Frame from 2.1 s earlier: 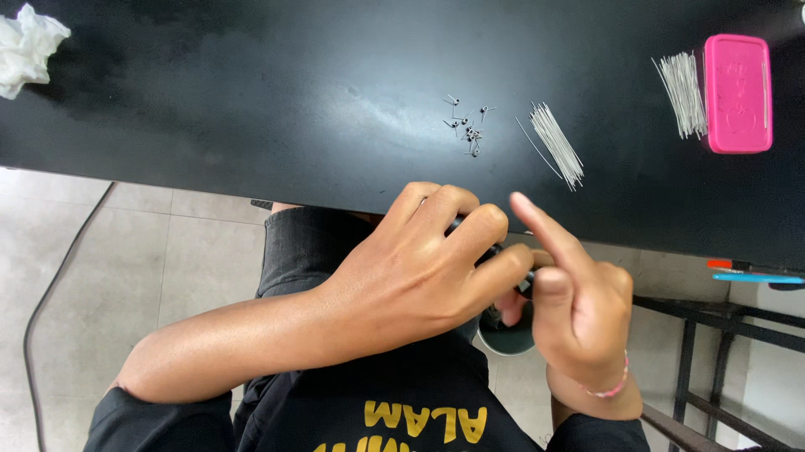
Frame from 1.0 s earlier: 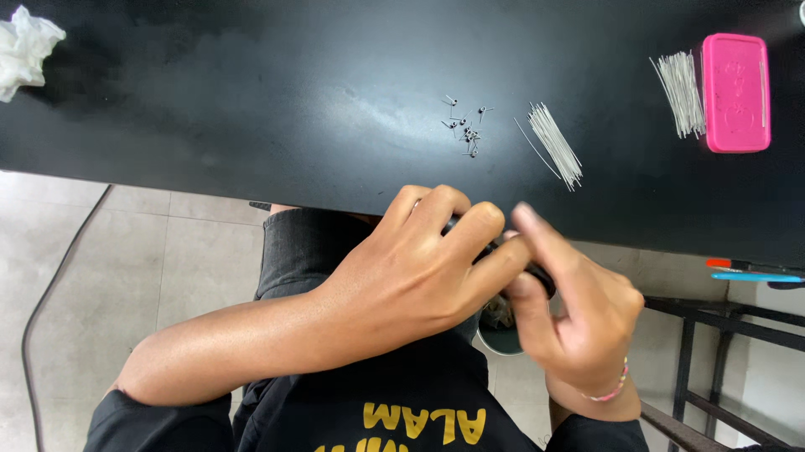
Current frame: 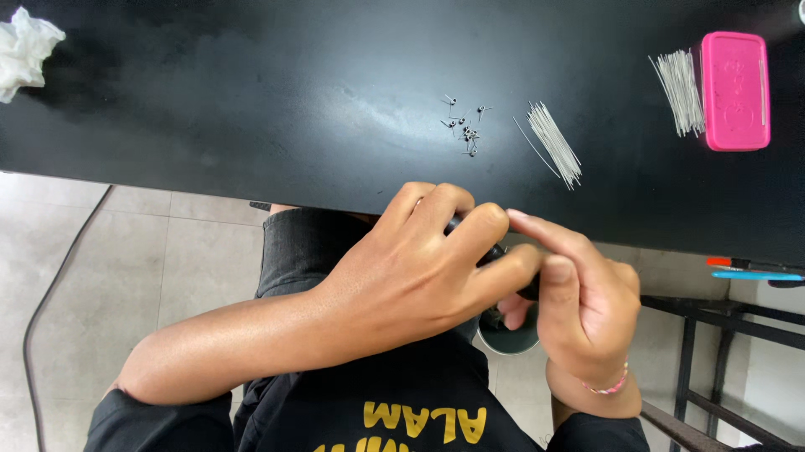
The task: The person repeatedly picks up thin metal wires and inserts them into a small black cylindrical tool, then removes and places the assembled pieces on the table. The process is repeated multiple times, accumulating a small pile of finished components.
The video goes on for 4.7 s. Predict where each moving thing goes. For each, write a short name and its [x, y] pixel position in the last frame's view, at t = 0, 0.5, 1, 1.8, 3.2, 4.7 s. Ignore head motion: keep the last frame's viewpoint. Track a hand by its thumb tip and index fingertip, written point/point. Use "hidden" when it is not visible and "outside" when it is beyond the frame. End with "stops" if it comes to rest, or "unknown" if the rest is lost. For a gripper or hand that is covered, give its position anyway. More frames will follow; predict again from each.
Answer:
black-handled tool with metal rod: [478, 244] [482, 245] [453, 209] [478, 114] [502, 280] [491, 245]
short black cylindrical winding tool: [531, 286] [549, 269] [612, 195] [565, 235] hidden [530, 264]
thin metal wire: [517, 266] [530, 265] [474, 213] hidden [460, 94] [460, 94]
thin metal wire: [536, 148] [536, 148] [536, 148] [518, 197] [537, 306] [513, 289]
left hand: [499, 237]/[501, 257] [533, 282]/[537, 268] [471, 231]/[469, 191] [512, 171]/[523, 124] [515, 295]/[547, 283] [501, 247]/[520, 234]
right hand: [557, 250]/[512, 213] [592, 227]/[512, 187] [594, 218]/[637, 185] [523, 204]/[523, 214] [550, 319]/[550, 310] [556, 228]/[549, 279]

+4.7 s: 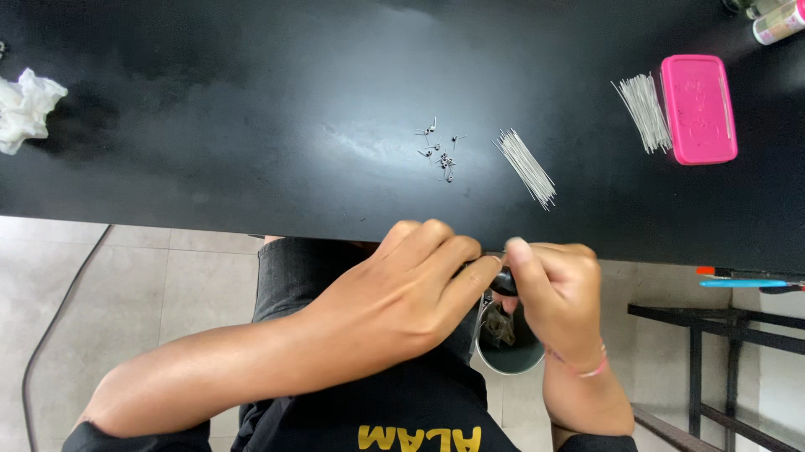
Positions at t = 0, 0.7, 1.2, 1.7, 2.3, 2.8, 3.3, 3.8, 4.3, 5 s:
black-handled tool with metal rod: [460, 267] [451, 256] [450, 264] [453, 270] [443, 264] [450, 267] [447, 264] [444, 261] [443, 258] [445, 267]
short black cylindrical winding tool: [506, 282] [503, 289] [502, 297] [505, 297] [506, 294] [497, 297] [500, 277] [506, 292] [496, 284] [507, 294]
thin metal wire: [482, 308] [506, 255] [503, 267] hidden hidden hidden [484, 253] hidden hidden hidden
left hand: [468, 268]/[487, 256] [470, 269]/[477, 265] [460, 249]/[463, 270] [486, 266]/[472, 270] [454, 253]/[447, 285] [466, 257]/[472, 269] [448, 254]/[467, 257] [446, 250]/[467, 259] [454, 258]/[473, 258] [443, 246]/[452, 275]
right hand: [527, 247]/[524, 296] [501, 308]/[512, 286] [529, 256]/[499, 231] [524, 280]/[484, 228] [530, 254]/[522, 219] [514, 287]/[490, 221] [482, 291]/[501, 276] [504, 298]/[501, 249] [485, 292]/[501, 260] [495, 289]/[490, 250]

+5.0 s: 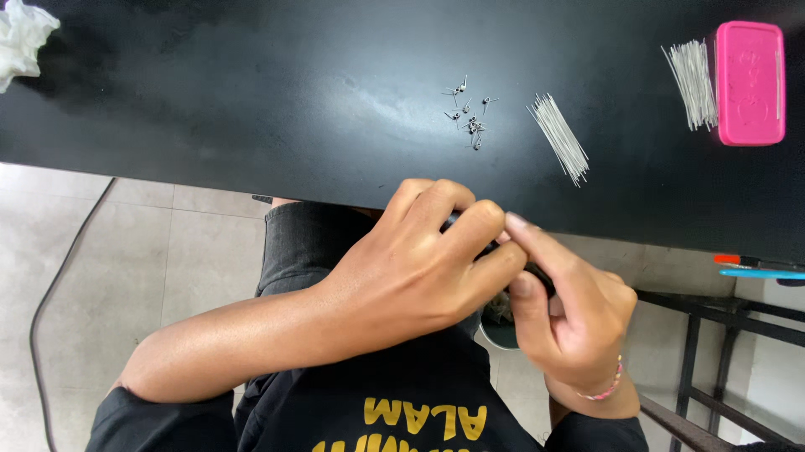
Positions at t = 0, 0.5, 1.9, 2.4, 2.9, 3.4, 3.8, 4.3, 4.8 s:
black-handled tool with metal rod: [475, 244] hidden [460, 140] [485, 140] [489, 271] [467, 289] [464, 254] [490, 245] [464, 219]
short black cylindrical winding tool: [538, 276] [535, 267] hidden hidden hidden hidden hidden [563, 255] [531, 240]
thin metal wire: hidden [520, 263] hidden hidden [500, 139] stops
thin metal wire: hidden hidden hidden [529, 200] [531, 289] [514, 305] [524, 266] [541, 204] [504, 181]
left hand: [475, 220]/[482, 253] [515, 284]/[527, 249] [475, 164]/[467, 142] [498, 177]/[515, 178] [473, 253]/[478, 255] [477, 302]/[489, 283] [464, 288]/[510, 269] [504, 256]/[530, 236] [477, 233]/[517, 219]
right hand: [526, 270]/[522, 228] [567, 257]/[517, 197] [584, 137]/[582, 147] [564, 225]/[559, 217] [579, 302]/[567, 292] [556, 319]/[555, 312] [567, 226]/[567, 277] [555, 263]/[559, 246] [507, 247]/[543, 214]

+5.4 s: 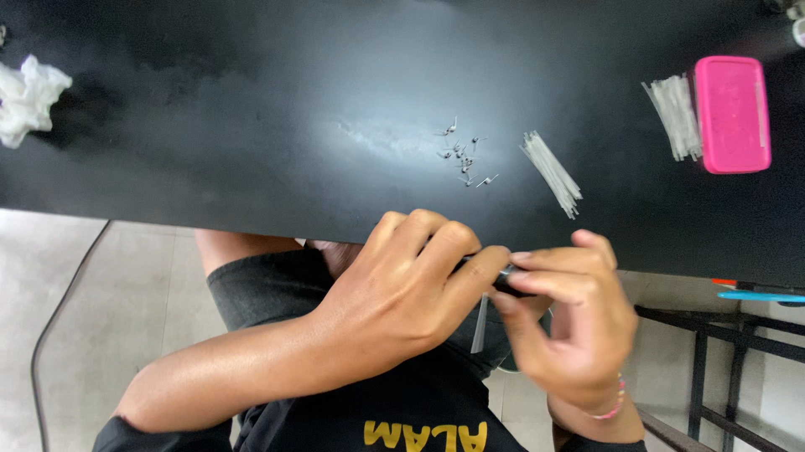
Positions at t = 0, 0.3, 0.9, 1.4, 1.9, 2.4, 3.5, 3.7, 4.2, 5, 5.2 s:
black-handled tool with metal rod: [463, 262] [461, 260] [457, 270] [459, 266] [460, 277] [457, 275] [456, 276] [453, 267] [456, 275] [442, 254] [450, 189]
short black cylindrical winding tool: [513, 281] [506, 285] [527, 304] [503, 287] [521, 316] [516, 302] [514, 305] [497, 296] [518, 316] [601, 249] [574, 210]
thin metal wire: [481, 320] [489, 291] [492, 295] [495, 298] [495, 302] [494, 306] hidden hidden hidden [468, 259] hidden
left hand: [472, 252]/[484, 252] [479, 266]/[492, 260] [483, 262]/[483, 277] [466, 259]/[474, 268] [503, 285]/[484, 289] [462, 264]/[485, 277] [489, 277]/[489, 271] [460, 269]/[469, 275] [488, 276]/[479, 284] [462, 271]/[465, 227] [445, 224]/[442, 198]
right hand: [498, 286]/[524, 281] [498, 298]/[517, 282] [520, 313]/[520, 251] [497, 303]/[509, 303] [541, 304]/[518, 252] [505, 308]/[521, 268] [559, 338]/[515, 237] [495, 314]/[511, 317] [558, 289]/[520, 255] [608, 251]/[622, 236] [563, 193]/[549, 176]

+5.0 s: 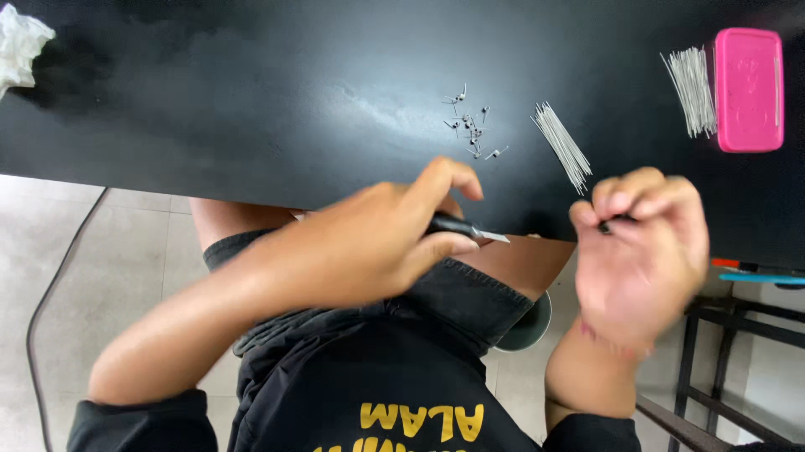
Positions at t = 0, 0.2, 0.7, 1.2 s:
black-handled tool with metal rod: [450, 226] [458, 160] [466, 126] [475, 203]
short black cylindrical winding tool: [614, 225] [585, 185] [596, 180] hidden
left hand: [471, 244]/[475, 199] [452, 198]/[449, 170] [482, 155]/[458, 132] [487, 215]/[495, 184]
right hand: [622, 226]/[637, 211] [574, 167]/[560, 149] [594, 151]/[588, 158] [584, 249]/[543, 269]

